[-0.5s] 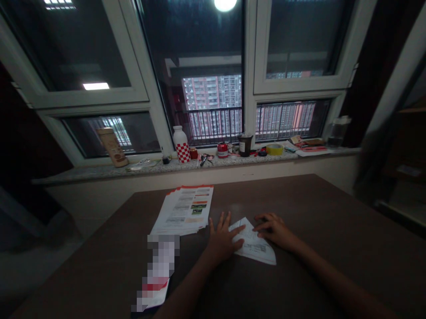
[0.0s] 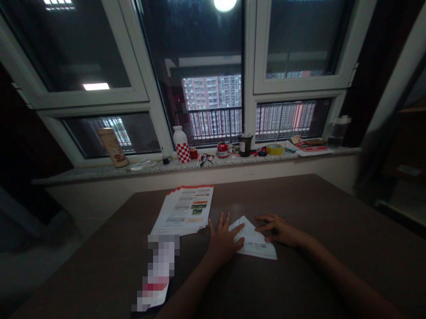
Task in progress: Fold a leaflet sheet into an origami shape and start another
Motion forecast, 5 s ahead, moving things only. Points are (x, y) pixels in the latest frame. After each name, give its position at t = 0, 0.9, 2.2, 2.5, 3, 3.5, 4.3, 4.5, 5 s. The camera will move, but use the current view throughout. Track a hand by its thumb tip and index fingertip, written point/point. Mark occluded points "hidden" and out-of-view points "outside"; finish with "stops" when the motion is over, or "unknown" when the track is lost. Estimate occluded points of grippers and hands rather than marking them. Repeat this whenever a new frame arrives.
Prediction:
right hand: (265, 242)/(256, 232) (267, 243)/(258, 232) (257, 223)/(256, 224) (258, 224)/(256, 224) (259, 229)/(255, 224) (259, 231)/(254, 227) (265, 261)/(257, 227) (266, 264)/(256, 228) (265, 258)/(257, 229)

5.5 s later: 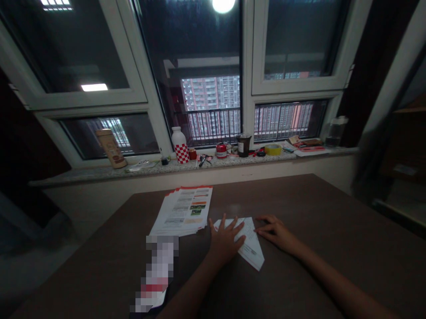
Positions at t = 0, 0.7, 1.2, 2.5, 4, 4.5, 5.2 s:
left hand: (244, 238)/(245, 223) (244, 238)/(245, 224) (248, 240)/(245, 225) (247, 255)/(247, 241) (246, 251)/(246, 242) (244, 245)/(241, 239) (242, 235)/(240, 232)
right hand: (259, 233)/(255, 232) (257, 224)/(251, 220) (256, 225)/(250, 217) (260, 243)/(250, 244) (255, 243)/(251, 246) (255, 240)/(254, 239) (252, 230)/(256, 230)

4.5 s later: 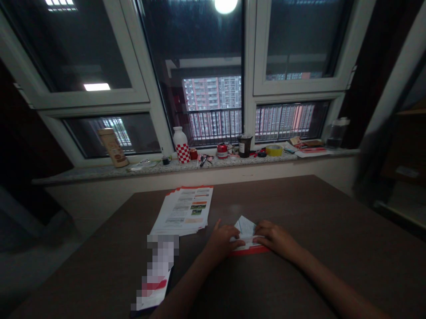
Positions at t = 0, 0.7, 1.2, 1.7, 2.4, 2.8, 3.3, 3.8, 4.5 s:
left hand: (244, 245)/(241, 240) (242, 236)/(240, 232) (241, 235)/(241, 231) (242, 236)/(246, 232) (238, 233)/(242, 228) (244, 241)/(246, 236) stops
right hand: (255, 240)/(254, 240) (252, 230)/(256, 231) (252, 229)/(255, 230) (252, 230)/(255, 228) (255, 235)/(249, 233) (253, 234)/(248, 229) (253, 236)/(247, 228) (253, 238)/(247, 230) (252, 239)/(247, 234)

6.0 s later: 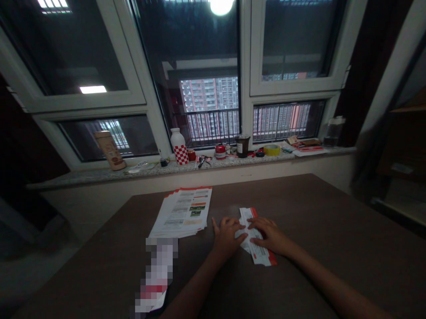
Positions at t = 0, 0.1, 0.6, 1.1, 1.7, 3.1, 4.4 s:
right hand: (253, 242)/(250, 231) (253, 242)/(249, 231) (253, 227)/(250, 225) (254, 230)/(250, 225) (256, 239)/(250, 226) (255, 240)/(249, 225) unknown

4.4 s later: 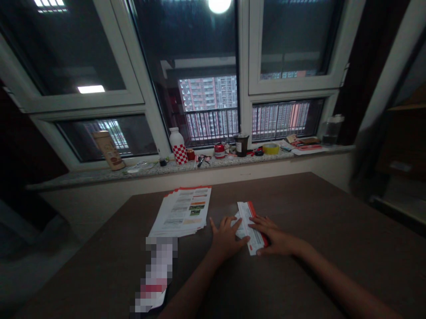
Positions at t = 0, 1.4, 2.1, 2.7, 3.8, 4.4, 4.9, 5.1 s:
folded white leaflet with red edge: (248, 228) (248, 228) (248, 228) (249, 228) (249, 228) (249, 229) (249, 233) (248, 237)
left hand: (250, 239)/(243, 220) (249, 239)/(245, 223) (249, 239)/(245, 222) (250, 240)/(246, 223) (250, 240)/(246, 222) (250, 241)/(245, 222) (245, 236)/(244, 231) (247, 236)/(243, 228)

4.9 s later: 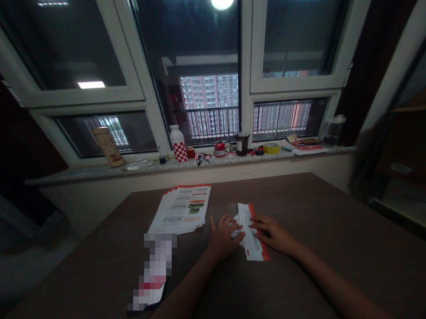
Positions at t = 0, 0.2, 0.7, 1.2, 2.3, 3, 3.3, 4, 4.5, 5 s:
folded white leaflet with red edge: (248, 232) (247, 236) (246, 237) (246, 237) (245, 245) (247, 249) stops
right hand: (255, 236)/(249, 227) (255, 237)/(248, 233) (253, 234)/(247, 229) (250, 228)/(243, 222) (249, 228)/(244, 223) (249, 227)/(243, 222) (249, 229)/(244, 224) (249, 225)/(242, 217) (247, 223)/(243, 221) (249, 230)/(246, 222)

